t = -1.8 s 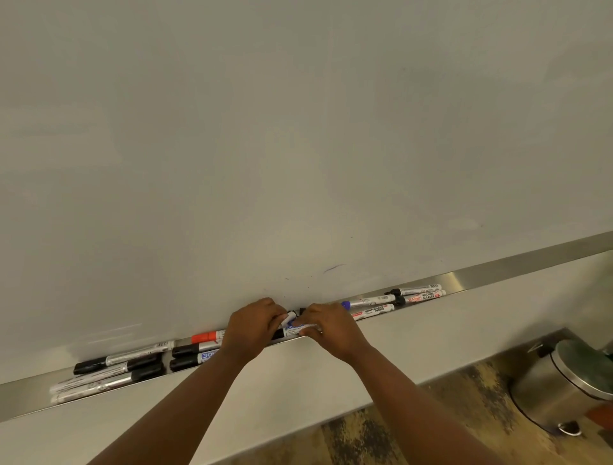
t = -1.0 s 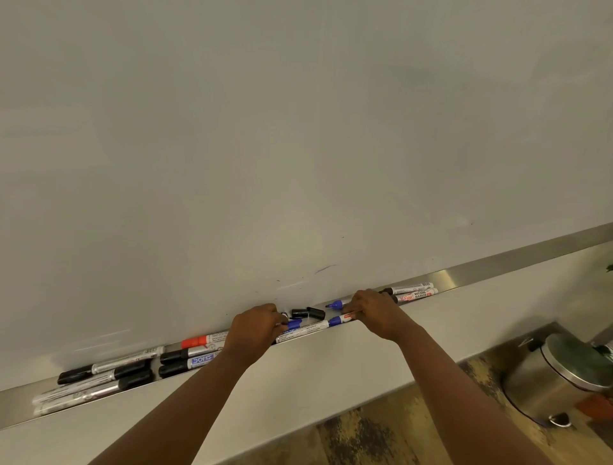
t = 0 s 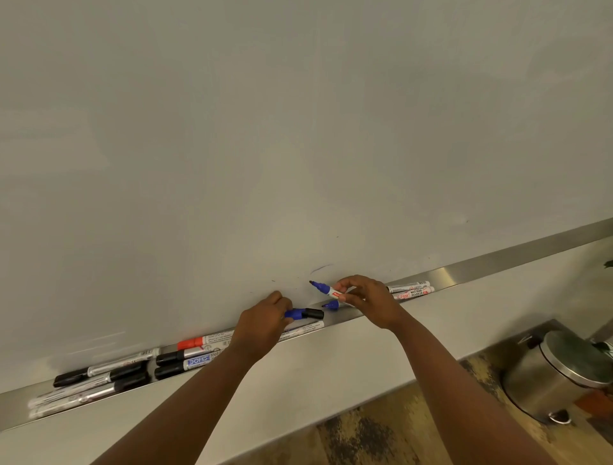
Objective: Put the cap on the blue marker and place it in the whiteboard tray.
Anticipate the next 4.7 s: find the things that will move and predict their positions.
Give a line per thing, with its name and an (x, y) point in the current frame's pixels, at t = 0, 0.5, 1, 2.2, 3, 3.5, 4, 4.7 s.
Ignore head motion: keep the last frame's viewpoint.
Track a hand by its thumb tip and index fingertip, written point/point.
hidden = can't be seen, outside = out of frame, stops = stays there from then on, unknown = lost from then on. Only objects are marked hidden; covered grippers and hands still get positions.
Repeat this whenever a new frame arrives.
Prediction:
blue marker with white barrel: (341, 296) (339, 300) (333, 301) (333, 322) (328, 316) (326, 310) (315, 314) (327, 313)
white and blue marker cap: hidden hidden (281, 316) (291, 301) (288, 293) (289, 295) (285, 311) (298, 312)
left hand: (293, 312)/(292, 302) (279, 358)/(280, 337) (285, 310)/(267, 318) (290, 297)/(289, 302) (286, 291)/(288, 297) (289, 294)/(284, 296) (291, 302)/(297, 299) (294, 301)/(299, 295)
right hand: (340, 296)/(336, 290) (341, 300)/(337, 293) (336, 301)/(331, 295) (331, 318)/(326, 314) (322, 315)/(321, 310) (320, 309)/(319, 300) (315, 310)/(310, 303) (321, 313)/(319, 307)

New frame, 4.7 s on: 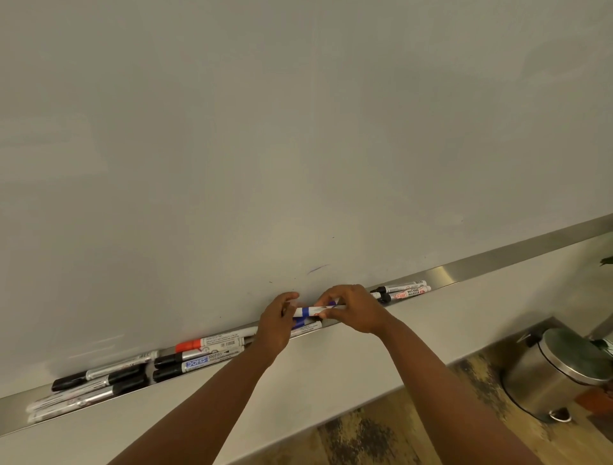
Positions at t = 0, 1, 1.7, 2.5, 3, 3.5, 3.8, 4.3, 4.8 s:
blue marker with white barrel: (320, 311) (330, 321) stops
blue marker with silver barrel: (373, 296) (347, 301) (326, 299) (312, 317) (323, 317) (357, 300) (355, 297) (377, 295) (377, 295)
white and blue marker cap: (296, 313) (323, 322) stops
blue marker cap: (299, 323) (292, 314) (295, 306) (295, 315) (303, 311) (330, 301) (324, 304) hidden hidden
left hand: (292, 302)/(297, 296) (288, 317)/(291, 304) (294, 304)/(296, 293) (289, 318)/(292, 315) (304, 310)/(301, 303) (290, 315)/(293, 316) (283, 336)/(289, 332) (287, 306)/(291, 303) (290, 304)/(293, 298)
right hand: (319, 313)/(317, 307) (354, 305)/(349, 306) (324, 306)/(318, 298) (314, 314)/(307, 309) (324, 317)/(316, 309) (357, 297)/(353, 297) (340, 302)/(338, 307) (312, 309)/(310, 308) (315, 306)/(309, 301)

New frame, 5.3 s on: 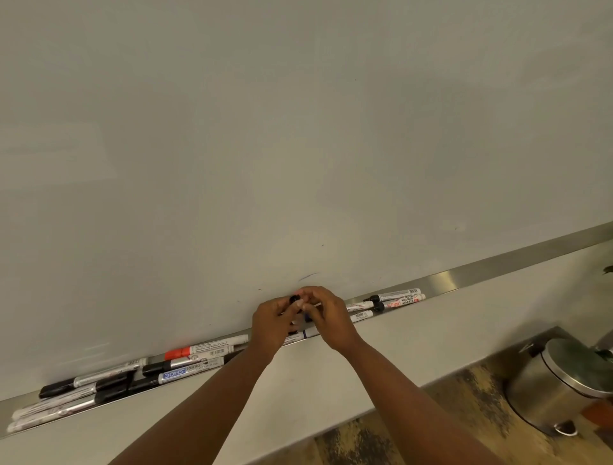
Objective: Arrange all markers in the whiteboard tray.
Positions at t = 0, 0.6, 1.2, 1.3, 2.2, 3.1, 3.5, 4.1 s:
black marker with red logo: (399, 302) (395, 303) (340, 300) (335, 303) (327, 319) (330, 310) stops
black marker with blue logo: (393, 295) (393, 295) (393, 295) (393, 295) (393, 295) (393, 295) (391, 298) (347, 297)
black marker cap: (295, 300) (299, 304) (304, 308) (304, 308) (311, 317) stops
black marker cap: hidden hidden hidden hidden hidden (291, 330) (292, 323) (304, 302)
left hand: (300, 302)/(303, 302) (290, 299)/(302, 303) (296, 299)/(307, 308) (296, 299)/(305, 309) (305, 306)/(306, 310) (277, 373)/(289, 352) (291, 353)/(297, 333) (299, 296)/(301, 299)
right hand: (305, 303)/(296, 294) (392, 300)/(385, 300) (343, 299)/(333, 297) (339, 306)/(327, 299) (319, 318)/(318, 318) (339, 314)/(338, 312) (403, 327)/(386, 309) (348, 298)/(337, 291)

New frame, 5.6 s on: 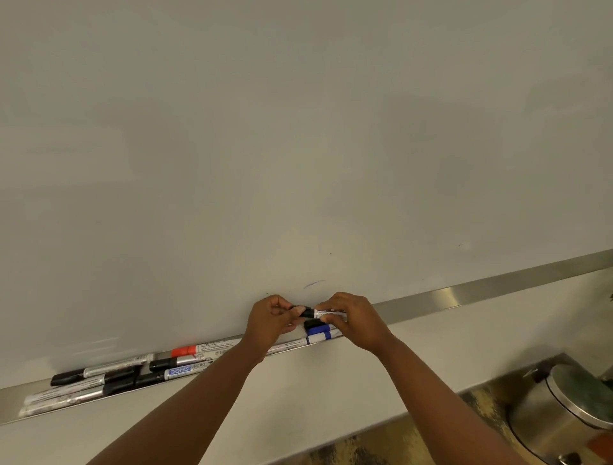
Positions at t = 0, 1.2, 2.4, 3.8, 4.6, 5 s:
black marker with blue logo: (325, 314) (281, 329) stops
black marker cap: (304, 312) (254, 333) stops
black marker with blue logo: (83, 385) (83, 385) (83, 385) (87, 385) (71, 363) (84, 384)
black marker with silver barrel: (79, 397) (79, 397) (41, 368) (36, 408) outside outside
black marker with blue logo: (181, 370) (166, 374) (144, 380) stops
left hand: (300, 310)/(293, 312) (29, 386)/(32, 379) (36, 393)/(44, 385) (35, 390)/(38, 386) (31, 378)/(40, 388) (17, 380)/(36, 386)
right hand: (322, 314)/(315, 308) (170, 356)/(168, 359) (89, 339)/(81, 328) (134, 384)/(138, 374) (53, 364)/(32, 347) (59, 388)/(42, 381)

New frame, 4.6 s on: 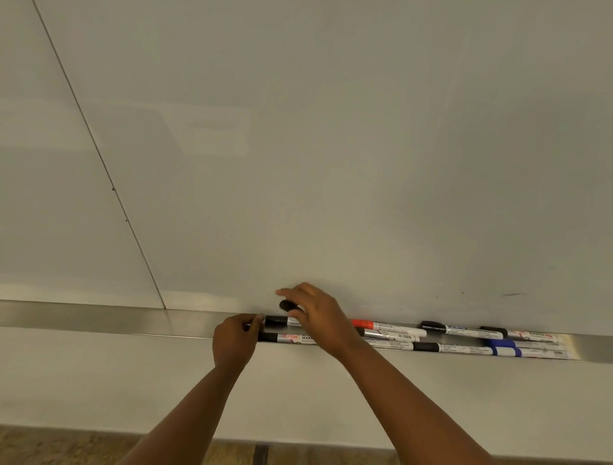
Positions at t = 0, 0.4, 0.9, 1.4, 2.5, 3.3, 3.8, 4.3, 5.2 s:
black marker with blue logo: (298, 309) (292, 328) (298, 330) (297, 330) (299, 331) (319, 332) (323, 332) (301, 331) (298, 329)
black marker with silver barrel: (298, 339) (298, 339) (298, 339) (296, 338) (304, 339) (324, 340) (328, 341) (305, 340) (295, 338)
red-capped marker: (388, 328) (388, 328) (388, 328) (388, 328) (392, 330) (372, 326) (373, 326) (372, 326) (379, 328)
black marker with silver barrel: (383, 335) (383, 335) (383, 335) (383, 335) (375, 335) (372, 334) (372, 334) (372, 335) (400, 337)
black marker with blue logo: (378, 344) (378, 344) (378, 344) (378, 344) (378, 344) (375, 343) (375, 343) (373, 344) (409, 348)
left hand: (259, 312)/(260, 320) (252, 310)/(259, 318) (250, 309)/(254, 315) (254, 310)/(255, 314) (261, 318)/(266, 328) (315, 330)/(308, 334) (318, 334)/(312, 335) (285, 326)/(285, 316) (387, 342)/(385, 339)
right hand: (291, 307)/(278, 288) (281, 326)/(268, 316) (314, 326)/(301, 319) (319, 324)/(303, 313) (367, 331)/(358, 325) (387, 327)/(367, 316) (388, 326)/(366, 312) (424, 323)/(411, 320) (454, 343)/(442, 329)

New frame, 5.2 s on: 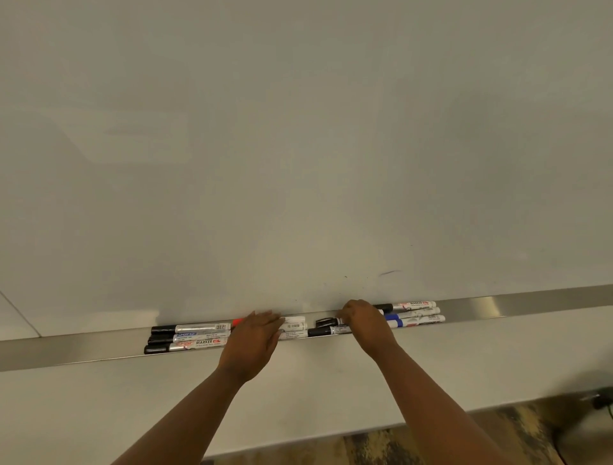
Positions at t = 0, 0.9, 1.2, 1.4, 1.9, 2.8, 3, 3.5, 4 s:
blue marker with white barrel: (414, 321) (404, 323) (406, 323) (406, 322) (353, 305) (336, 315) (336, 316) (346, 315) (346, 315)
blue marker with silver barrel: (410, 314) (410, 314) (410, 314) (410, 314) (410, 314) (410, 314) (410, 314) (425, 311) (408, 320)
white and blue marker cap: hidden (387, 324) (387, 324) (389, 324) (333, 303) (316, 317) (315, 318) hidden hidden
black marker with silver barrel: (285, 327) (267, 324) stops
black marker with blue logo: (286, 336) (270, 329) stops
left hand: (278, 334)/(282, 331) (332, 329)/(336, 319) (330, 326)/(337, 321) (330, 327)/(337, 320) (307, 309)/(310, 306) (302, 324)/(313, 312) (303, 322)/(312, 308) (313, 323)/(322, 308) (314, 349)/(325, 329)
right hand: (347, 324)/(338, 313) (401, 323)/(394, 318) (400, 328)/(393, 321) (401, 330)/(392, 320) (348, 303)/(338, 294) (339, 328)/(335, 313) (338, 343)/(337, 322) (409, 330)/(392, 321) (405, 323)/(393, 312)

